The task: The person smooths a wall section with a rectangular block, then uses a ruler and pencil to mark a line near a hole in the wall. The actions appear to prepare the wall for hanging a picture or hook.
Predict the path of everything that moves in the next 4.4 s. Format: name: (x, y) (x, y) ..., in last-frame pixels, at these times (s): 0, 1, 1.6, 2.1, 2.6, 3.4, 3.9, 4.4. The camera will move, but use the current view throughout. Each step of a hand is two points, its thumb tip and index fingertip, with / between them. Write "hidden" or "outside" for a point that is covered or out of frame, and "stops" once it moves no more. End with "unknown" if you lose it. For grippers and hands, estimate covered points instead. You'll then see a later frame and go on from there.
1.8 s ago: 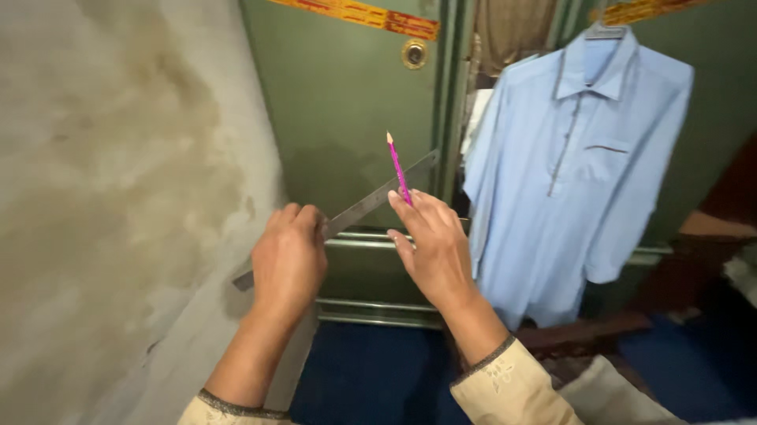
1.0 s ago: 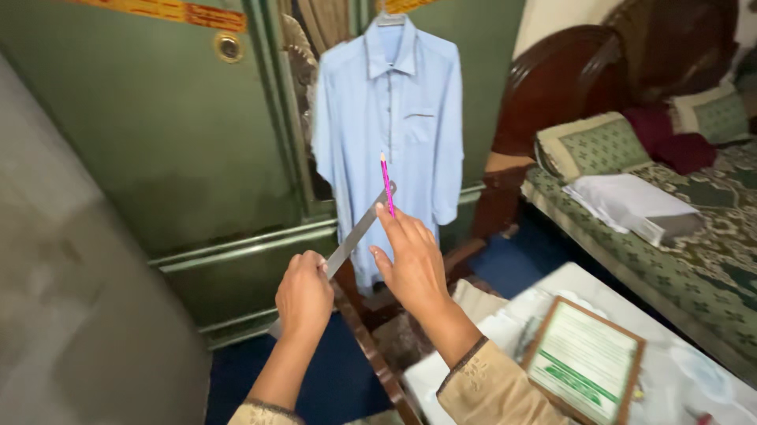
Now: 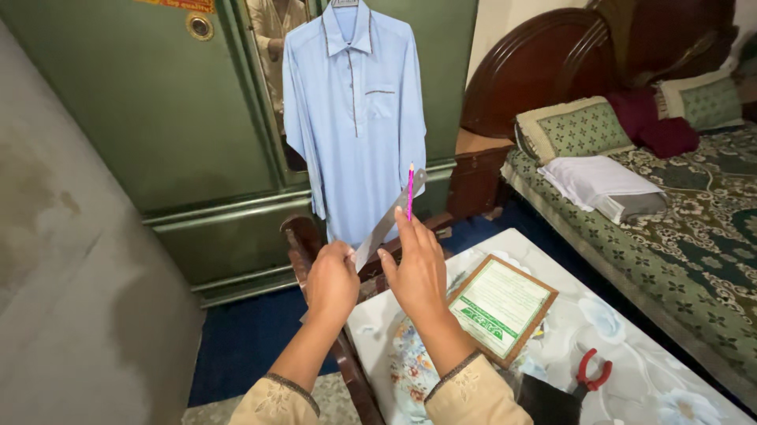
steel ruler: (371, 243) (347, 264) (331, 272) (326, 285) (330, 305) (306, 329) (295, 343) (269, 352)
magenta pencil: (410, 202) (367, 234) (359, 246) (351, 288) (372, 331) (373, 342) (382, 354) (388, 356)
left hand: (348, 257)/(348, 253) (320, 290)/(322, 285) (305, 304)/(305, 295) (300, 319)/(299, 315) (308, 334)/(309, 331) (281, 361)/(286, 357) (266, 375)/(271, 370) (240, 382)/(243, 378)
right hand: (382, 253)/(400, 208) (343, 288)/(361, 242) (329, 295)/(351, 252) (329, 335)/(348, 293) (343, 376)/(372, 337) (352, 384)/(372, 350) (362, 390)/(379, 360) (376, 393)/(382, 364)

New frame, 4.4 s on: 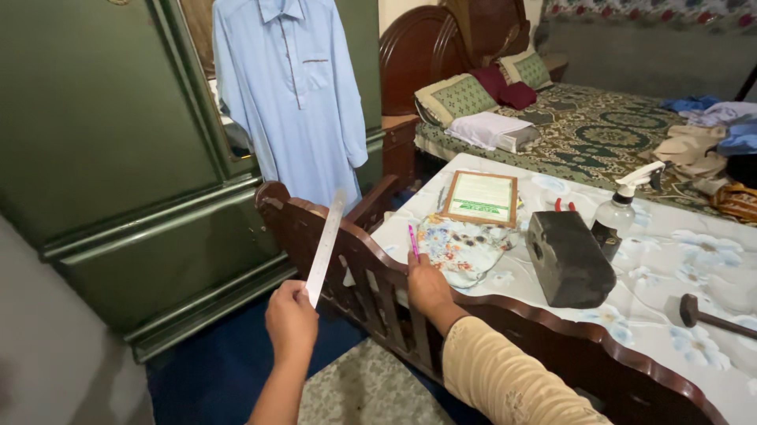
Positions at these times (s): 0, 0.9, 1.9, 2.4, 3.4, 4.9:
steel ruler: (323, 254) (290, 252) (315, 240) (343, 236) (341, 189) hidden
magenta pencil: (415, 246) (419, 243) (408, 247) (397, 254) (398, 261) hidden
left hand: (303, 290)/(304, 288) (267, 292)/(273, 287) (291, 282)/(295, 281) (324, 272)/(326, 271) (331, 225)/(331, 222) unknown
right hand: (415, 280)/(412, 255) (415, 281)/(414, 252) (412, 278)/(413, 273) (412, 288)/(405, 275) (414, 293)/(404, 277) unknown

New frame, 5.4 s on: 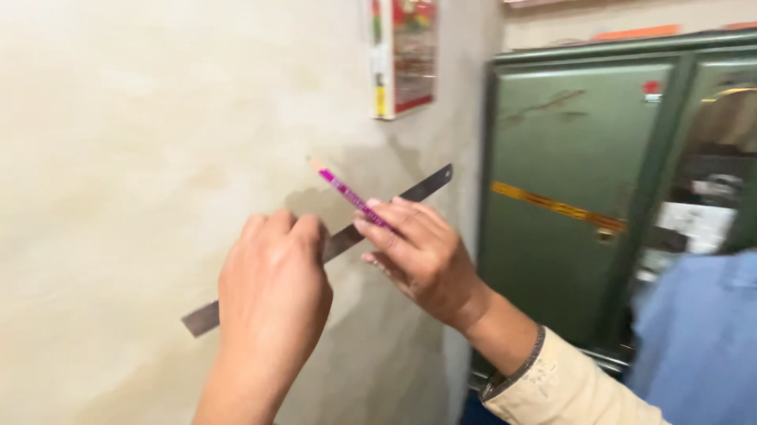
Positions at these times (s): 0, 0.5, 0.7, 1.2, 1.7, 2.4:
steel ruler: (335, 244) (93, 172) outside outside outside outside
magenta pencil: (357, 202) (144, 112) (8, 35) outside outside outside
left hand: (304, 254)/(315, 250) (34, 158)/(63, 171) outside unknown
right hand: (365, 253)/(360, 219) (180, 167)/(157, 134) (77, 126)/(46, 80) (12, 102)/outside outside outside

